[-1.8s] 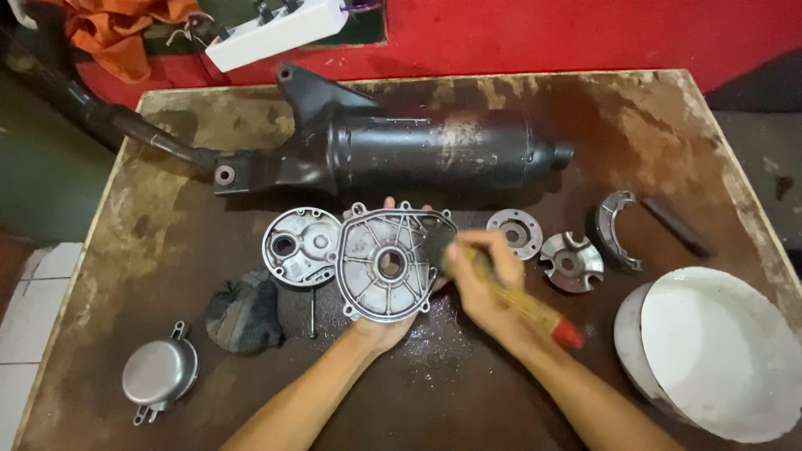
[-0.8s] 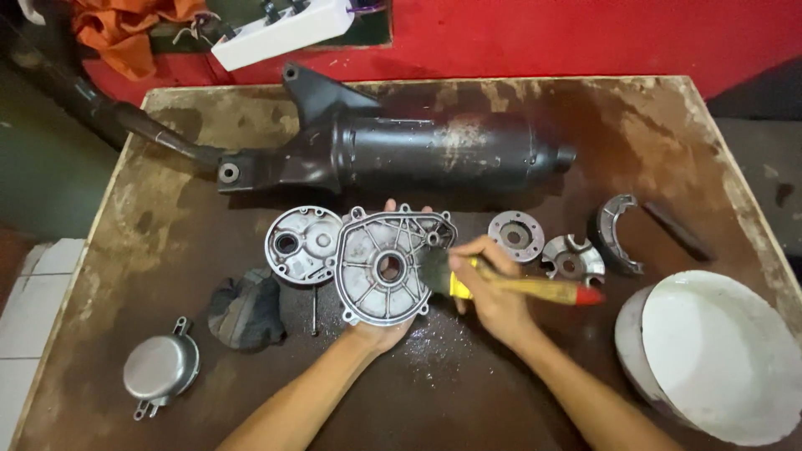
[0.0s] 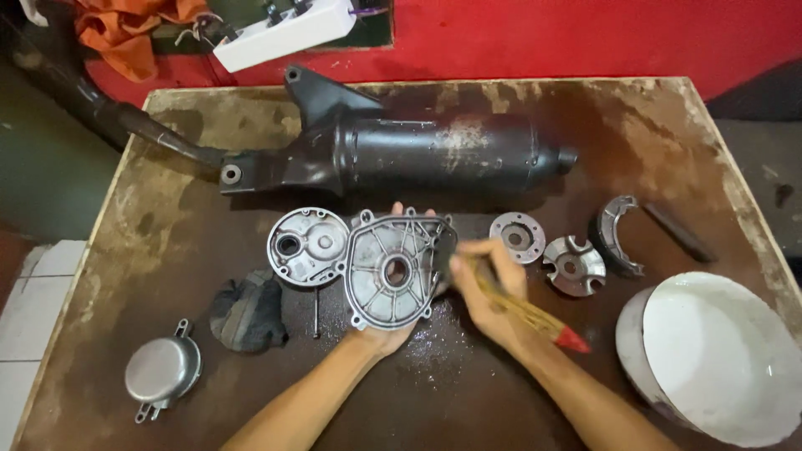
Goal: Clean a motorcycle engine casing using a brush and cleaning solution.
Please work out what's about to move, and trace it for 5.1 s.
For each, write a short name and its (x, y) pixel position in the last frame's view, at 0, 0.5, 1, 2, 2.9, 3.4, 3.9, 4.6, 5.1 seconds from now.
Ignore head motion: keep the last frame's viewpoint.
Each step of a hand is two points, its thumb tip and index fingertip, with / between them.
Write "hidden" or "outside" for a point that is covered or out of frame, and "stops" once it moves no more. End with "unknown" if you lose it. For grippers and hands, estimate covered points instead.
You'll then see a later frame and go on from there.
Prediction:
yellow paintbrush with red tip: (514, 304) (502, 294) (508, 284) (503, 298) (515, 279) (502, 305) (494, 314) (497, 296) (486, 322)
right hand: (462, 258)/(464, 253) (441, 267)/(447, 256) (447, 261)/(450, 253) (452, 258)/(453, 259) (452, 258)/(455, 256) (446, 265)/(450, 260) (442, 272)/(444, 266) (440, 266)/(443, 257) (438, 276)/(443, 264)

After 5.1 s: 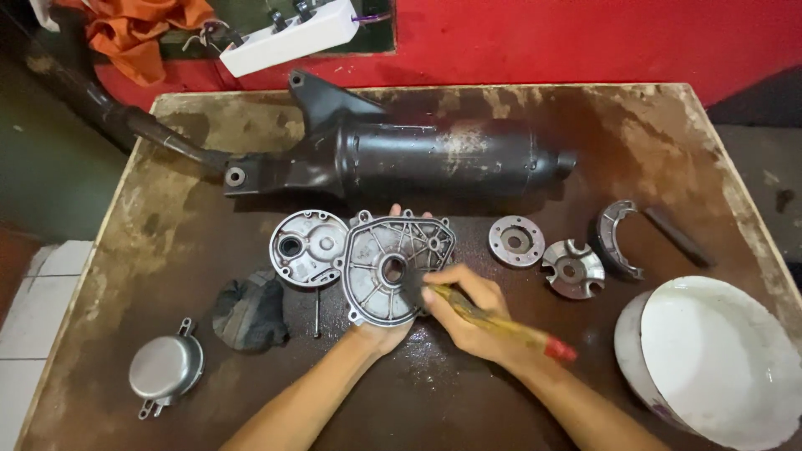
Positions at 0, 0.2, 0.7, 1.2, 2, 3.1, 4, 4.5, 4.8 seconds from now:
ribbed silver engine casing: (395, 271) (389, 264) (391, 270) (393, 267) (399, 250) (389, 254) (392, 252) stops
yellow paintbrush with red tip: (486, 321) (498, 290) (505, 295) (494, 301) (510, 276) (506, 280) (508, 283) (513, 277) (518, 272)
left hand: (388, 244)/(400, 204) (382, 236)/(395, 202) (380, 242)/(399, 207) (401, 252)/(399, 204) (384, 218)/(408, 185) (371, 223)/(397, 191) (372, 220)/(401, 190) (376, 225)/(402, 194) (389, 227)/(406, 194)
right hand: (438, 275)/(443, 263) (443, 263)/(447, 252) (445, 265)/(445, 259) (443, 266)/(445, 255) (455, 239)/(459, 229) (449, 250)/(447, 246) (452, 250)/(455, 244) stops

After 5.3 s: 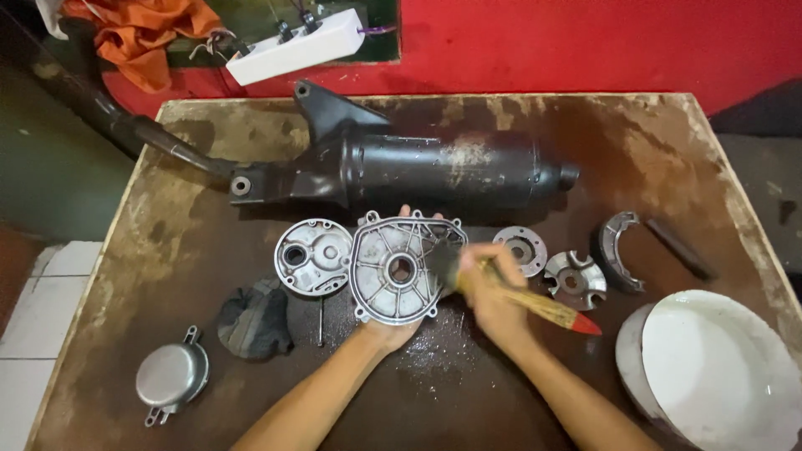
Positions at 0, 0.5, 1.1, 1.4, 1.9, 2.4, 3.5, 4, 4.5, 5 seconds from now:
ribbed silver engine casing: (401, 269) (399, 269) (399, 267) (401, 269) (403, 269) (396, 268) (394, 265) (399, 266) (346, 262) (267, 268)
yellow paintbrush with red tip: (516, 296) (505, 304) (516, 292) (515, 288) (515, 289) (509, 296) (511, 286) (500, 302) (487, 309) (582, 254)
left hand: (391, 242)/(409, 209) (395, 241)/(405, 208) (382, 235)/(410, 206) (378, 237)/(411, 209) (383, 236)/(411, 209) (373, 233)/(406, 207) (375, 234)/(405, 206) (389, 236)/(409, 204) (315, 228)/(338, 199) (256, 239)/(261, 203)
right hand: (460, 262)/(459, 263) (451, 269)/(451, 265) (459, 262)/(460, 262) (454, 263)/(456, 262) (456, 265)/(462, 262) (452, 266)/(459, 268) (452, 262)/(457, 265) (450, 266)/(457, 266) (422, 291)/(430, 280) (533, 260)/(543, 266)

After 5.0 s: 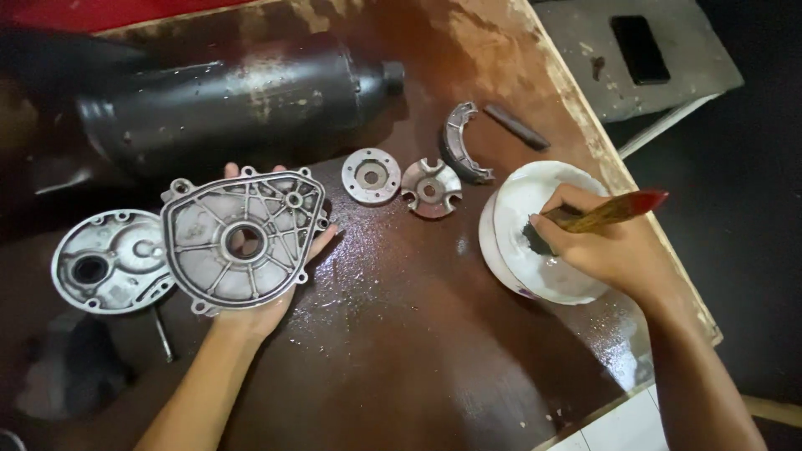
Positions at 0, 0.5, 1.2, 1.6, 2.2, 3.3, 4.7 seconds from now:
ribbed silver engine casing: (243, 241) (361, 223) (397, 237) (394, 228) (387, 231) stops
yellow paintbrush with red tip: (591, 218) (484, 255) (473, 231) (459, 273) (500, 269) (517, 255) (510, 267)
left hand: (227, 209)/(232, 166) (335, 186)/(363, 154) (413, 214)/(426, 179) (399, 210)/(401, 165) (362, 194)/(388, 162) (358, 199)/(392, 163) (365, 201)/(393, 165)
right hand: (537, 225)/(548, 232) (405, 236)/(414, 224) (397, 206)/(403, 203) (394, 252)/(392, 240) (434, 249)/(437, 239) (456, 223)/(462, 222) (450, 235)/(454, 233)

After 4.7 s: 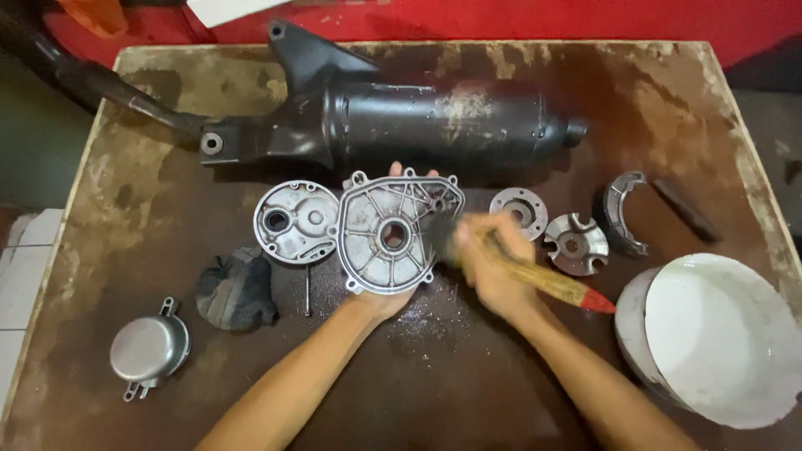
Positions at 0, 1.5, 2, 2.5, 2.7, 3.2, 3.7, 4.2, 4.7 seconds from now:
yellow paintbrush with red tip: (516, 269) (502, 273) (511, 256) (519, 250) (503, 278) (498, 283) (510, 259) (521, 246) (503, 275)
right hand: (456, 235)/(460, 234) (452, 224)/(458, 219) (456, 225)/(460, 221) (458, 228)/(461, 224) (442, 246)/(445, 242) (452, 239)/(456, 234) (461, 221)/(466, 217) (463, 219)/(468, 215) (438, 247)/(443, 238)

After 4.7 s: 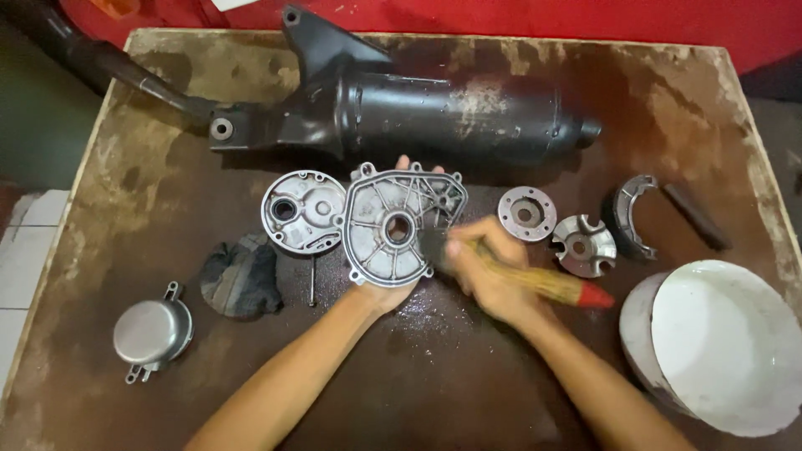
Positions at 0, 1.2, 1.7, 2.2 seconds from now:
yellow paintbrush with red tip: (514, 277) (515, 275) (501, 300) (515, 270)
right hand: (448, 246)/(454, 238) (447, 249)/(451, 242) (454, 245)/(460, 235) (461, 232)/(465, 225)

